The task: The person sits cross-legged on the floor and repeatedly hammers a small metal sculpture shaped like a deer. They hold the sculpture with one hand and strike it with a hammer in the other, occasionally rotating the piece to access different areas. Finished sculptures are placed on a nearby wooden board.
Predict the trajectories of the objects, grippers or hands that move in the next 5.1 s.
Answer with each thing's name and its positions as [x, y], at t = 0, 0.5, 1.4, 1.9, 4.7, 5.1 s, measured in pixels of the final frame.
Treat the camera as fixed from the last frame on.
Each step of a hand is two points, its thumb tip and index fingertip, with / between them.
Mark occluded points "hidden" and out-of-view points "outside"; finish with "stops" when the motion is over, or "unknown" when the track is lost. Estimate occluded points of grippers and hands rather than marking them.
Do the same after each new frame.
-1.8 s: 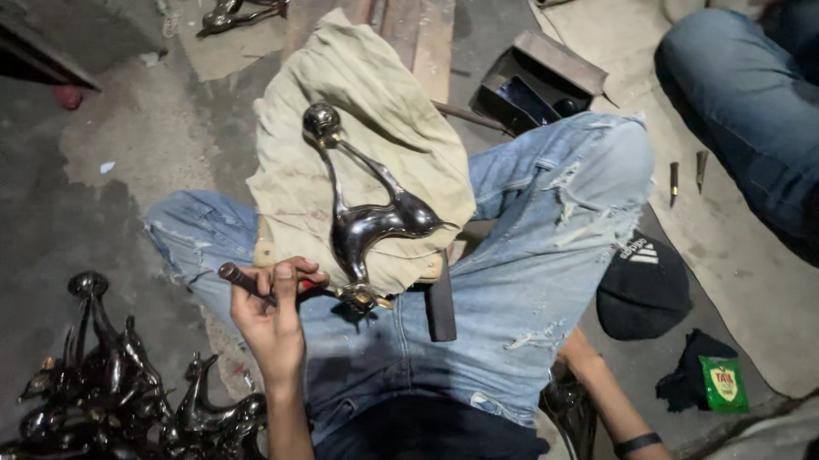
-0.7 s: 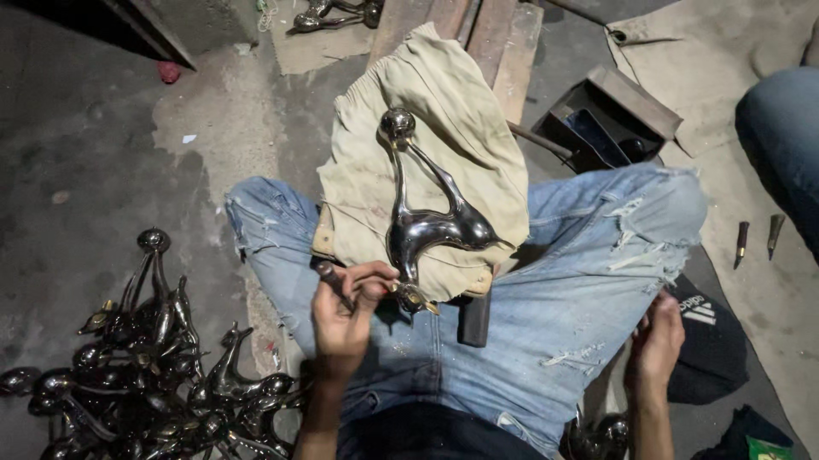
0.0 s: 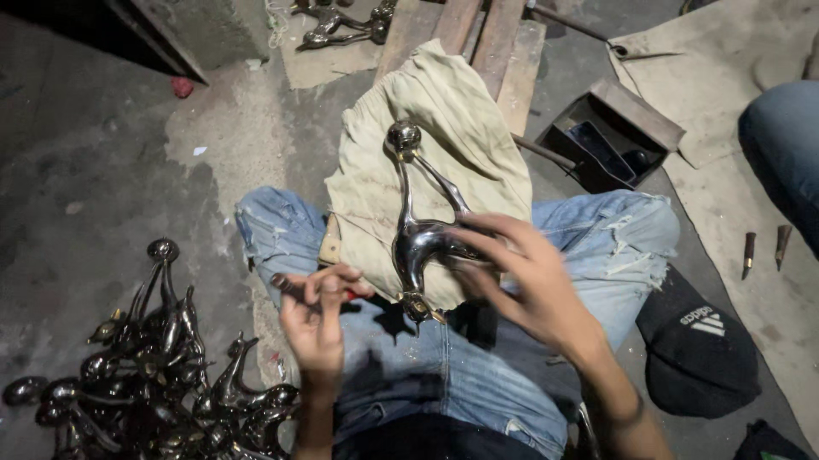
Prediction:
dark metal deer sculpture: [438, 239] [465, 246] hidden hidden hidden hidden
dark metal chisel: [299, 287] [276, 297] [307, 288] [321, 291] [126, 202] [94, 174]
left hand: [330, 280]/[327, 289] [306, 281]/[297, 297] [333, 274]/[331, 288] [348, 277]/[352, 286] unknown
right hand: [465, 272]/[456, 229] [476, 291]/[443, 217] [621, 450]/[624, 396] unknown

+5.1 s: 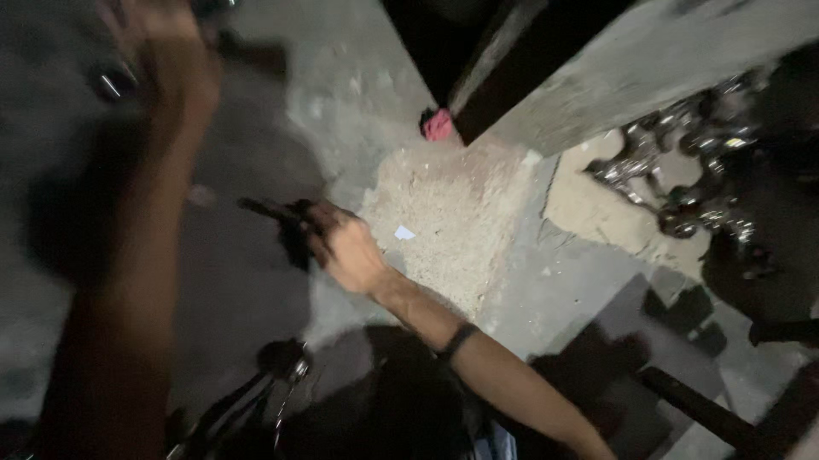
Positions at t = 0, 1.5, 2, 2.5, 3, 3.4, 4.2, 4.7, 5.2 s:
dark metal deer sculpture: [134, 57] outside outside outside outside outside outside outside outside
dark metal chisel: [275, 213] outside outside outside outside outside outside outside outside
left hand: [197, 0]/[175, 26] outside outside outside outside outside outside outside outside
right hand: [279, 215]/[273, 180] outside outside outside outside outside outside outside outside

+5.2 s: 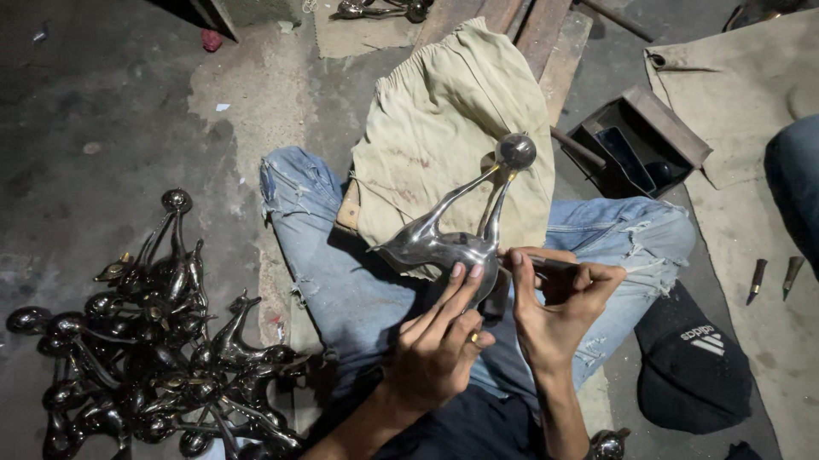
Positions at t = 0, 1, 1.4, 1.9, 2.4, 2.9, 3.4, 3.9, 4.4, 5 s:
dark metal deer sculpture: [450, 250] [443, 269] [443, 267] [441, 260] [426, 253] [421, 219] [425, 221] [426, 213] [438, 203] [441, 197]
dark metal chisel: [550, 264] [541, 284] [536, 276] [535, 262] [537, 230] [535, 205] [531, 203] [540, 200] [554, 198] [554, 191]
left hand: [489, 331]/[471, 320] [426, 303]/[435, 290] [424, 300]/[436, 290] [410, 271]/[433, 270] [398, 217]/[419, 237] [409, 180]/[400, 184] [407, 170]/[402, 175] [411, 139]/[417, 156] [416, 129]/[423, 144] [418, 118]/[427, 136]
right hand: [519, 258]/[571, 276] [507, 278]/[534, 275] [502, 273]/[527, 275] [495, 263]/[531, 275] [498, 238]/[530, 238] [493, 210]/[525, 204] [490, 206]/[519, 209] [495, 201]/[527, 215] [500, 194]/[541, 218] [510, 206]/[538, 216]

